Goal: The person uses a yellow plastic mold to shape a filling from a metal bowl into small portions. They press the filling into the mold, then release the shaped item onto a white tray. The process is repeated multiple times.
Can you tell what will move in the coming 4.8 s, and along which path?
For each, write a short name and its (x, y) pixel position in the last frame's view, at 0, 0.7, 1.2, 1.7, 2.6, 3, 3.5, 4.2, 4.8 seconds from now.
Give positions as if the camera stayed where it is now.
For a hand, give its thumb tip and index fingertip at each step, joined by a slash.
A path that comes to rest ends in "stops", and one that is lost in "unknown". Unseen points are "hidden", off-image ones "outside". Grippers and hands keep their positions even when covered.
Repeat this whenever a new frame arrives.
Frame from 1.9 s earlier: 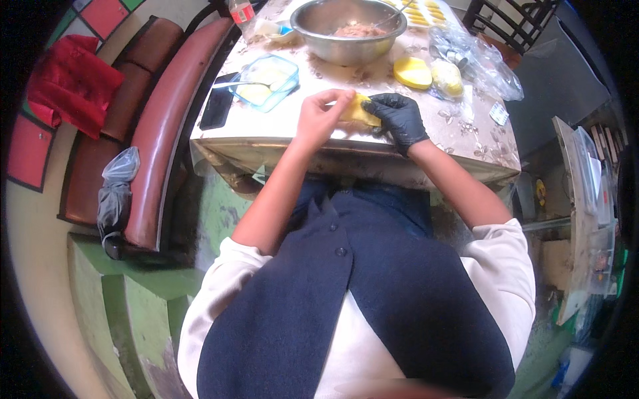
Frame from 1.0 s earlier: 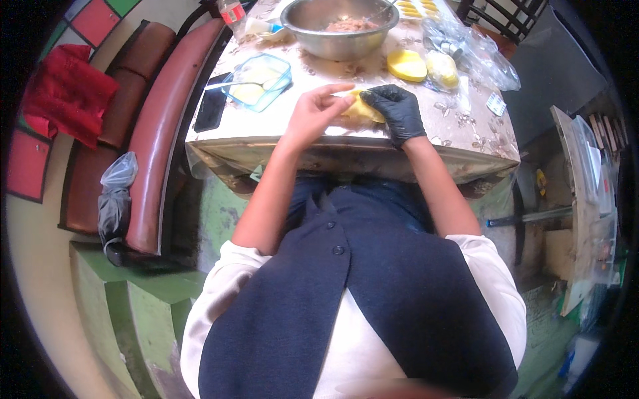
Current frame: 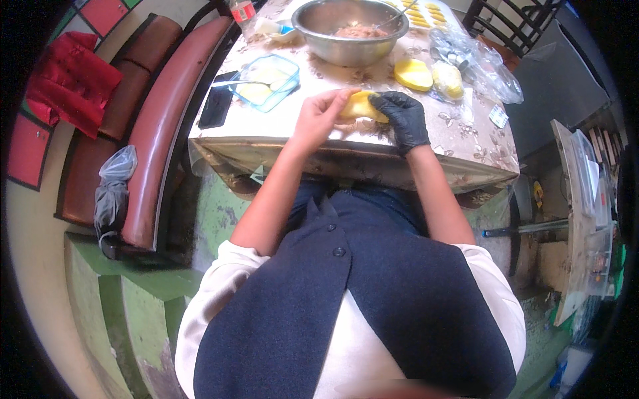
yellow dumpling wrapper with filling: (362, 106) (375, 107) (379, 110) (380, 108) (384, 113) (380, 113) (385, 93) (382, 107) (380, 100)
left hand: (352, 99)/(358, 93) (355, 102)/(356, 98) (357, 104)/(355, 106) (412, 49)/(405, 46) (395, 64)/(388, 59) (372, 108)/(366, 103) (388, 117)/(391, 110) (366, 103)/(364, 103) (362, 99)/(362, 102)
right hand: (372, 100)/(372, 97) (376, 95)/(372, 94) (370, 101)/(367, 98) (374, 98)/(372, 94) (383, 102)/(380, 98) (377, 98)/(373, 94) (411, 79)/(378, 84) (380, 96)/(377, 94) (387, 91)/(382, 89)

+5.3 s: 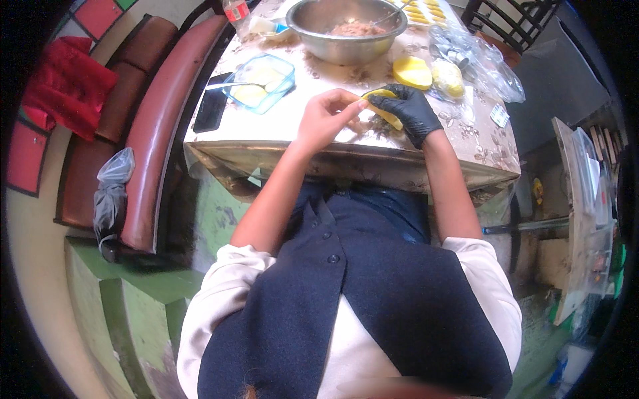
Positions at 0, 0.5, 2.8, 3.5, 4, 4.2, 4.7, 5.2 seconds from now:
yellow dumpling wrapper with filling: (382, 107) (382, 103) (375, 105) (373, 108) (372, 105) (371, 105) (368, 105) (368, 109)

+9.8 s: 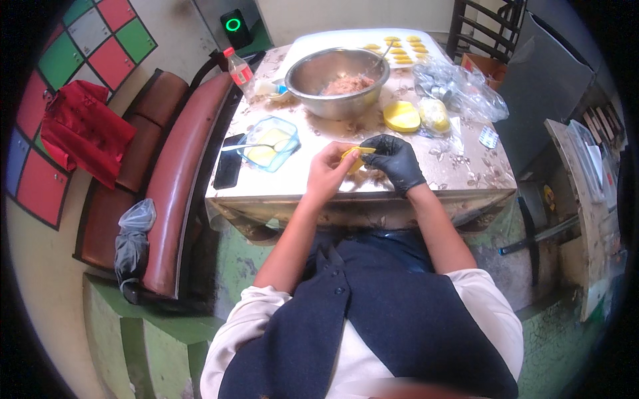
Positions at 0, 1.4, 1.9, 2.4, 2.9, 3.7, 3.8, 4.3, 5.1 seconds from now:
yellow dumpling wrapper with filling: (356, 158) (357, 160) (356, 158) (358, 159) (358, 160) (367, 152) (368, 148) (362, 143) (351, 139)
left hand: (357, 154)/(357, 150) (360, 157)/(357, 155) (362, 156)/(360, 153) (361, 156)/(360, 153) (361, 158)/(360, 155) (359, 151)/(361, 140) (363, 154)/(361, 142) (354, 150)/(354, 140) (349, 147)/(347, 132)
right hand: (366, 157)/(364, 146) (368, 159)/(366, 153) (372, 156)/(368, 150) (372, 156)/(367, 151) (367, 162)/(368, 154) (384, 145)/(381, 141) (387, 143)/(384, 138) (379, 147)/(377, 143) (370, 150)/(367, 144)

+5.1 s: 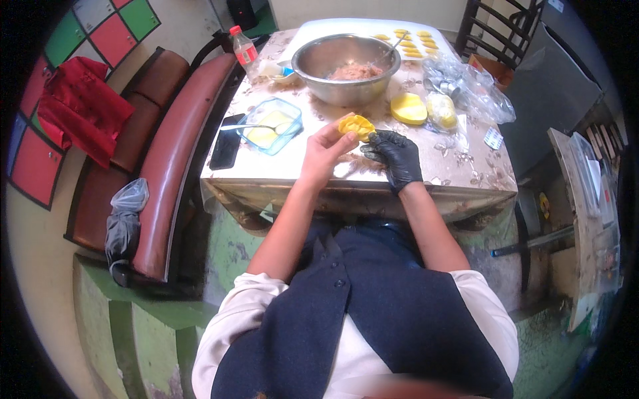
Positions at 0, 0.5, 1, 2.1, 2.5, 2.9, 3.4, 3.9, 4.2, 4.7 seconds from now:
yellow dumpling wrapper with filling: (356, 127) (357, 129) (358, 131) (358, 142) (359, 144) (360, 144) (363, 139) (362, 144) (363, 143) (361, 137)
left hand: (354, 135)/(353, 119) (356, 135)/(353, 116) (357, 138)/(355, 121) (360, 140)/(360, 134) (361, 142)/(361, 137) (358, 137)/(360, 135) (353, 135)/(354, 131) (355, 137)/(357, 133) (355, 135)/(358, 130) (357, 136)/(356, 126)

